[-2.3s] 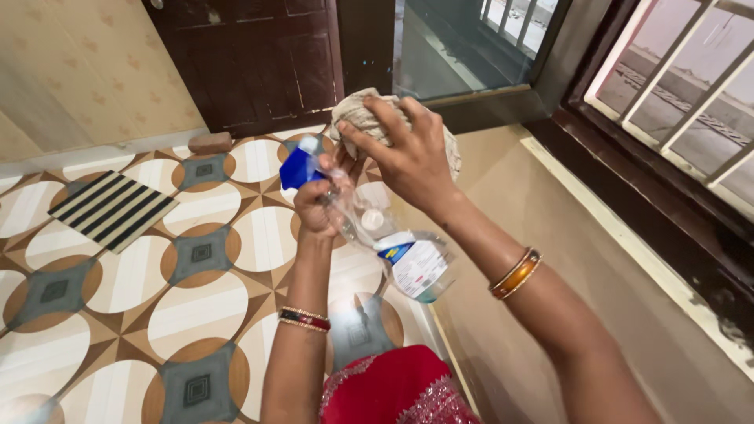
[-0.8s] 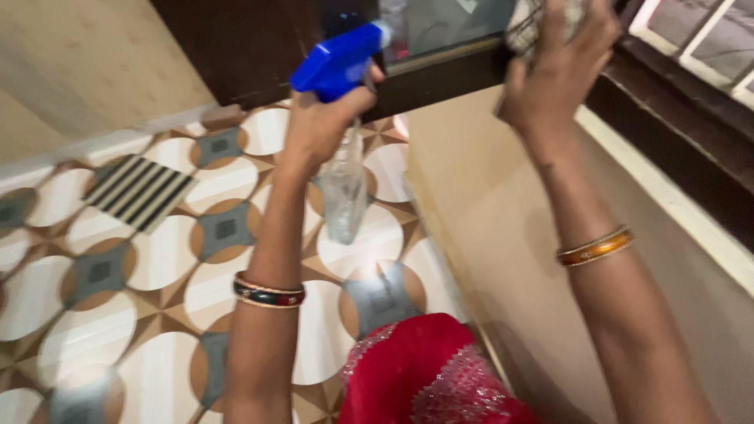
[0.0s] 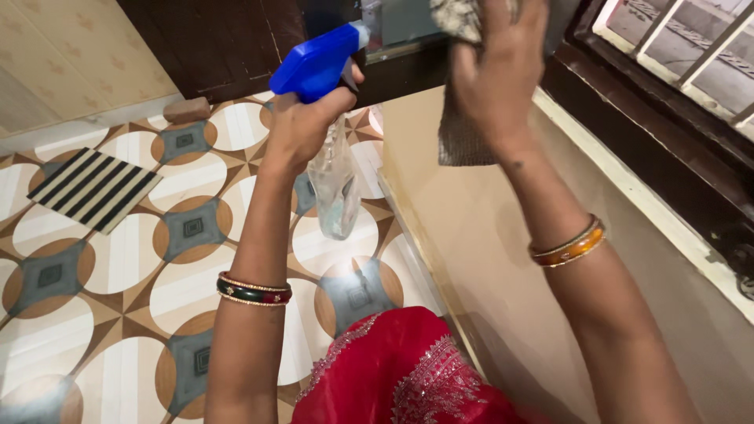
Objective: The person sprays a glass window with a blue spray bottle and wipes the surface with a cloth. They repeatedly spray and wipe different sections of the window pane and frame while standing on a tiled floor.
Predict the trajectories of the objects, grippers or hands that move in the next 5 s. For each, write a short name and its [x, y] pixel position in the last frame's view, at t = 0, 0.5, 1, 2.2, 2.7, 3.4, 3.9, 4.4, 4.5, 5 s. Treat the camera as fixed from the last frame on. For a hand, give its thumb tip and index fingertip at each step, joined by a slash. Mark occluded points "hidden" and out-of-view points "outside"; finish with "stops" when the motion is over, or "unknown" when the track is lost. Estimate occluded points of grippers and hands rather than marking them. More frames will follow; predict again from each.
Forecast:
off-white checked cloth: [467, 47] [509, 41] outside outside [462, 66] outside [405, 0] outside outside outside
dark-framed glass window shutter: [412, 26] [425, 15] outside outside outside outside outside outside outside outside
left hand: [349, 96]/[350, 76] [348, 98]/[335, 63] [342, 98]/[328, 56] [342, 94]/[317, 51] [338, 95]/[315, 52] [342, 88]/[319, 45] [341, 87]/[311, 46] [344, 92]/[322, 50] stops
right hand: [471, 61]/outside [510, 64]/[494, 31] outside [492, 34]/outside [449, 104]/[455, 61] outside [433, 57]/[393, 3] outside outside [510, 5]/outside

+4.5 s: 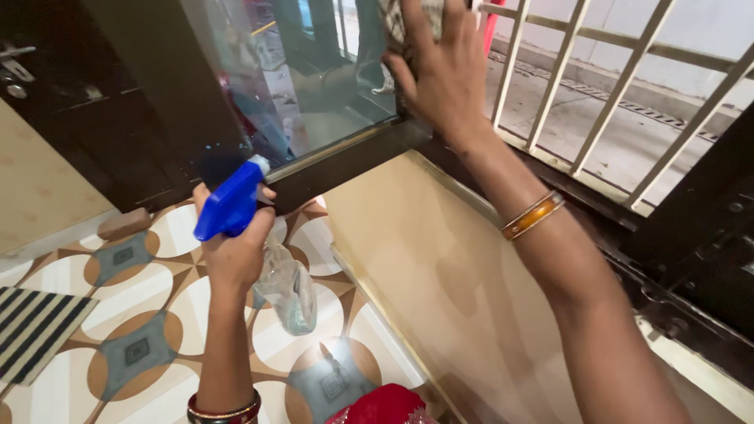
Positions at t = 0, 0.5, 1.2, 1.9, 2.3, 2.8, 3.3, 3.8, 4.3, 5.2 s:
clear spray bottle with blue trigger head: [273, 257] [274, 263] [277, 258] [266, 261] [259, 277] [255, 280] [253, 279] [252, 289] [264, 288] [276, 282]
off-white checked cloth: [412, 24] [424, 74] [426, 124] [415, 99] [341, 194] [304, 8] [385, 85] [372, 147] [335, 181] [336, 126]
dark-framed glass window shutter: [304, 80] [310, 95] [312, 84] [310, 87] [308, 89] [282, 66] [292, 43] [294, 42] [301, 63] [312, 88]
left hand: [269, 207]/[240, 180] [273, 213]/[244, 180] [273, 211]/[246, 179] [272, 211]/[239, 174] [265, 214]/[237, 181] [266, 213]/[237, 180] [265, 214]/[235, 172] [262, 218]/[232, 181] [272, 216]/[261, 193] [283, 220]/[241, 186]
right hand: [395, 55]/outside [401, 111]/[430, 60] [430, 99]/[447, 100] [405, 141]/[406, 93] [365, 206]/[326, 210] [316, 83]/[275, 24] [392, 129]/[376, 89] [383, 174]/[365, 147] [346, 209]/[325, 186] [345, 161]/[327, 133]

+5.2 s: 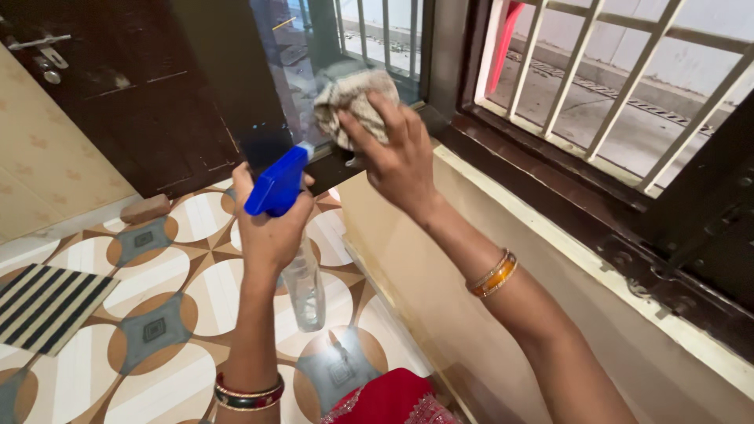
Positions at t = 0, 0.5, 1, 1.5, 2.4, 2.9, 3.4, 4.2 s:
clear spray bottle with blue trigger head: [298, 247] [302, 242] [295, 248] [292, 261] [308, 306] [286, 293] [280, 255] [288, 252]
off-white checked cloth: [356, 104] [411, 104] [274, 8] [286, 144] [258, 139] [371, 242] [408, 323] [358, 152]
dark-framed glass window shutter: [336, 65] [340, 76] [332, 65] [339, 57] [351, 72] [358, 47] [343, 32] [341, 28]
left hand: [306, 190]/[268, 157] [306, 188]/[271, 159] [305, 194]/[272, 163] [280, 239]/[260, 171] [255, 272]/[256, 255] [284, 250]/[263, 187] [294, 180]/[281, 167] [303, 182]/[278, 168]
right hand: [363, 139]/[348, 109] [401, 151]/[388, 107] [310, 35]/outside [317, 167]/[274, 161] [247, 170]/[208, 143] [391, 259]/[363, 241] [422, 325]/[414, 286] [365, 204]/[355, 158]

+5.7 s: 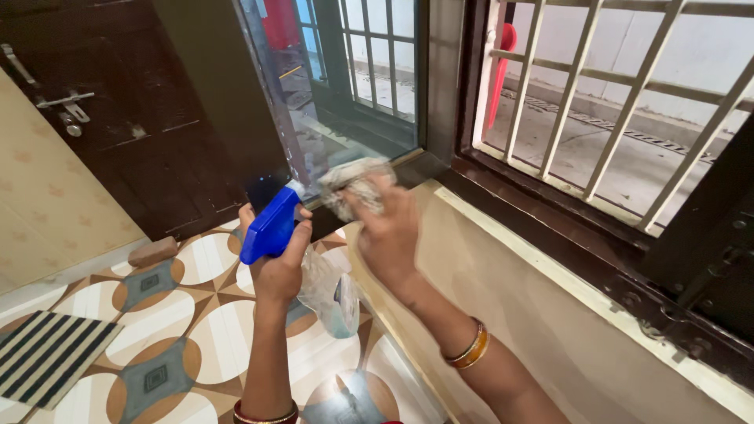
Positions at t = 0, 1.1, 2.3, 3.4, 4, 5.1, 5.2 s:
clear spray bottle with blue trigger head: [310, 269] [311, 266] [309, 263] [318, 265] [313, 278] [310, 307] [309, 317]
off-white checked cloth: [357, 186] [348, 146] [433, 70] [352, 220] [386, 208] [409, 171] [416, 161]
dark-framed glass window shutter: [336, 88] [335, 93] [334, 122] [354, 165] [350, 149] [340, 121] [347, 123]
left hand: [306, 223]/[279, 206] [306, 223]/[281, 208] [305, 220]/[275, 201] [312, 231]/[274, 210] [311, 231]/[277, 209] [305, 268]/[274, 229] [304, 289]/[277, 238]
right hand: [371, 216]/[350, 191] [358, 174]/[337, 158] [448, 102]/[423, 63] [361, 244]/[352, 221] [390, 239]/[389, 205] [399, 216]/[400, 174] [400, 205]/[400, 165]

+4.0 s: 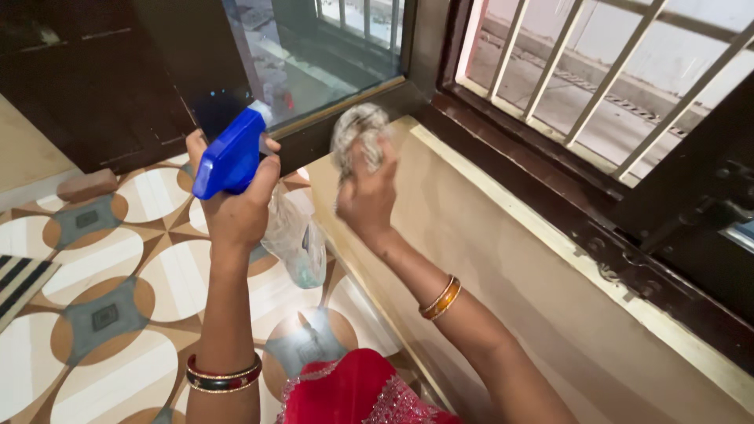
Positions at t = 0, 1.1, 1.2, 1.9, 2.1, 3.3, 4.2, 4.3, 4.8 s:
clear spray bottle with blue trigger head: [277, 212] [274, 244] [274, 254] [266, 280] [261, 290] [214, 222] [266, 240] [267, 239] [262, 233]
off-white checked cloth: [360, 138] [389, 95] [398, 82] [234, 93] outside outside [337, 88] [292, 114] [273, 136]
dark-framed glass window shutter: [320, 57] [309, 18] [318, 22] outside [293, 20] outside [308, 53] [308, 50] [302, 47]
left hand: [273, 158]/[230, 129] [267, 200]/[228, 154] [267, 224]/[233, 165] [223, 248]/[232, 217] [208, 256]/[220, 234] [246, 139]/[227, 124] [214, 184]/[226, 169] [215, 188]/[227, 173] [229, 195]/[229, 173]
right hand: [363, 173]/[363, 134] [375, 148]/[379, 97] [377, 135]/[380, 86] [193, 109]/[151, 77] [191, 8]/outside [397, 35]/outside [354, 128]/[319, 98] [331, 132]/[287, 100] [282, 163]/[263, 147]

